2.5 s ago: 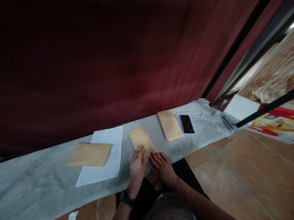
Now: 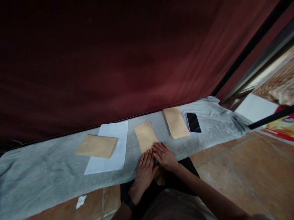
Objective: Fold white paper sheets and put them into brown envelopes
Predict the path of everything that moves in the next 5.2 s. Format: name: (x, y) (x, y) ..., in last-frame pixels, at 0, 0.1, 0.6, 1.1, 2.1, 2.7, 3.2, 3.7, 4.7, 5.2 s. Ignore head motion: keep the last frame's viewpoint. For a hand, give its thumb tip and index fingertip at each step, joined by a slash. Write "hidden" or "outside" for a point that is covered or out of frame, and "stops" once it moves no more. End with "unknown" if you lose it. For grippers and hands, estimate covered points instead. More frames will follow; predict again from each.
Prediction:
left hand: (155, 166)/(155, 154) (156, 166)/(156, 155) (157, 166)/(156, 155) (156, 153)/(155, 144) (154, 165)/(154, 153) (153, 165)/(152, 155) (154, 155)/(155, 150) (154, 152)/(155, 146) (146, 154)/(142, 156) (145, 156)/(142, 155)
right hand: (154, 155)/(151, 148) (151, 151)/(148, 144) (151, 143)/(149, 135) (159, 163)/(155, 153) (159, 163)/(156, 152) (161, 151)/(160, 148) (158, 151)/(160, 150) (161, 148)/(158, 146) (159, 149)/(158, 147) (154, 167)/(150, 157)

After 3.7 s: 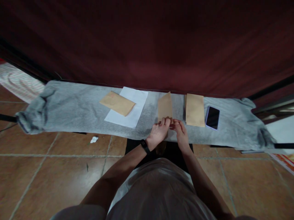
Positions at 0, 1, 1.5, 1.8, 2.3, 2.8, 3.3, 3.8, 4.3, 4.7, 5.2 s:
brown envelope: (165, 109) (160, 115) (160, 114) (161, 114) (160, 115) (160, 115) (160, 114) (160, 114) (160, 114) (163, 109) (168, 111)
left hand: (166, 125)/(168, 122) (157, 125)/(153, 126) (155, 126)/(152, 125) (164, 125)/(165, 118) (165, 113)/(165, 106) (163, 120)/(162, 112) (157, 136)/(159, 126) (155, 138)/(156, 127) unknown
right hand: (176, 123)/(172, 122) (170, 126)/(169, 124) (160, 138)/(159, 129) (159, 138)/(158, 131) (159, 137)/(158, 128) (159, 137)/(158, 129) (159, 138)/(158, 129) (165, 138)/(166, 128) (161, 137)/(159, 129) (166, 129)/(163, 121) (173, 126)/(172, 127)

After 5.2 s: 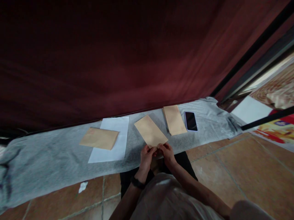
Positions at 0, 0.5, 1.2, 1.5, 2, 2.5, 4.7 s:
brown envelope: (151, 131) (150, 136) (150, 136) (150, 135) (150, 136) (149, 137) (175, 119)
left hand: (157, 148)/(155, 146) (149, 150)/(145, 143) (157, 134)/(154, 126) (156, 137)/(153, 129) (147, 153)/(145, 144) (146, 150)/(143, 146) (178, 139)/(175, 129)
right hand: (159, 144)/(159, 145) (164, 149)/(161, 145) (159, 157)/(155, 148) (159, 157)/(155, 148) (162, 151)/(160, 142) (160, 145)/(161, 143) (180, 128)/(180, 133)

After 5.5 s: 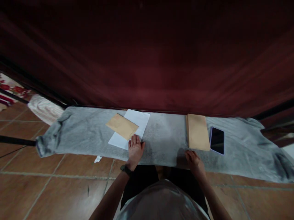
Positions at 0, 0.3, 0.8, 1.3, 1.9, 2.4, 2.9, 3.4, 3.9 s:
white paper sheet: (130, 130) (130, 130) (137, 134) (162, 141) stops
left hand: (143, 143)/(138, 136) (138, 143)/(140, 138) (149, 145)/(151, 141) (162, 148)/(162, 140) (161, 137)/(163, 130) (158, 127)/(159, 121) (156, 126)/(156, 120) (160, 154)/(162, 144) (157, 162)/(159, 152)
right hand: (187, 155)/(185, 154) (184, 155)/(182, 156) (176, 151)/(174, 151) (175, 144)/(174, 140) (163, 137)/(162, 131) (164, 126)/(165, 121) (169, 124)/(172, 119) (165, 153)/(167, 143) (174, 153)/(177, 143)

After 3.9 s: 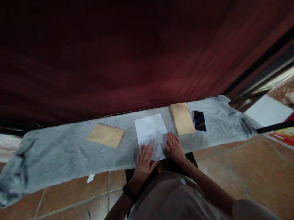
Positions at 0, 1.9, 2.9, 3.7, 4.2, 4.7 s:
white paper sheet: (152, 137) (153, 130) (151, 140) stops
left hand: (152, 160)/(152, 149) (139, 128)/(136, 130) (135, 149)/(142, 147) (155, 123)/(153, 117) (158, 125)/(158, 118) (150, 167)/(150, 153)
right hand: (167, 145)/(167, 135) (164, 122)/(164, 123) (172, 152)/(164, 150) (169, 156)/(162, 150) stops

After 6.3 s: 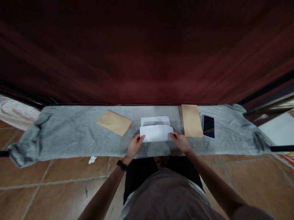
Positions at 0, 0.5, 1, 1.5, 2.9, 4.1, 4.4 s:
left hand: (144, 136)/(144, 138) (144, 127)/(143, 130) (143, 125)/(142, 128) (143, 125)/(142, 127) (154, 129)/(152, 122) (155, 128)/(152, 122) (156, 124)/(155, 118)
right hand: (170, 134)/(170, 136) (168, 128)/(170, 129) (168, 125)/(171, 125) (169, 125)/(171, 123) (156, 125)/(156, 118) (161, 124)/(162, 118) (161, 124)/(161, 118)

